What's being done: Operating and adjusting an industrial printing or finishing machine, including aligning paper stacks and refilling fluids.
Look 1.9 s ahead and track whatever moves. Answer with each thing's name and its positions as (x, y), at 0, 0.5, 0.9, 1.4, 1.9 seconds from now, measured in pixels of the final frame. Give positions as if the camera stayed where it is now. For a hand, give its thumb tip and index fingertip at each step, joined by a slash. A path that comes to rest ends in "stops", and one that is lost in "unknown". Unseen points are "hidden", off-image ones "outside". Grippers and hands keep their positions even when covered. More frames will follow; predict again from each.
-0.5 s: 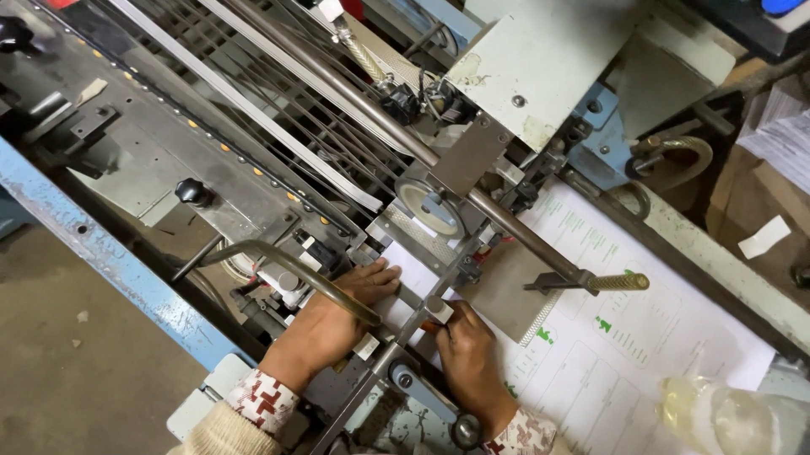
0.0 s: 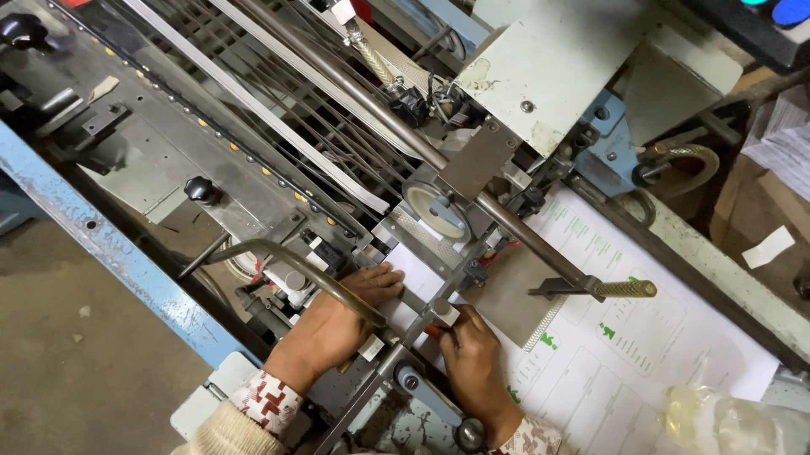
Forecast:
left hand: (385, 314)/(400, 289) (392, 301)/(406, 290) (399, 304)/(411, 294) (372, 316)/(403, 300) (348, 332)/(357, 315)
right hand: (441, 328)/(439, 313) (447, 326)/(443, 325) (450, 327)/(446, 317) (447, 326)/(444, 331) (445, 327)/(450, 350)

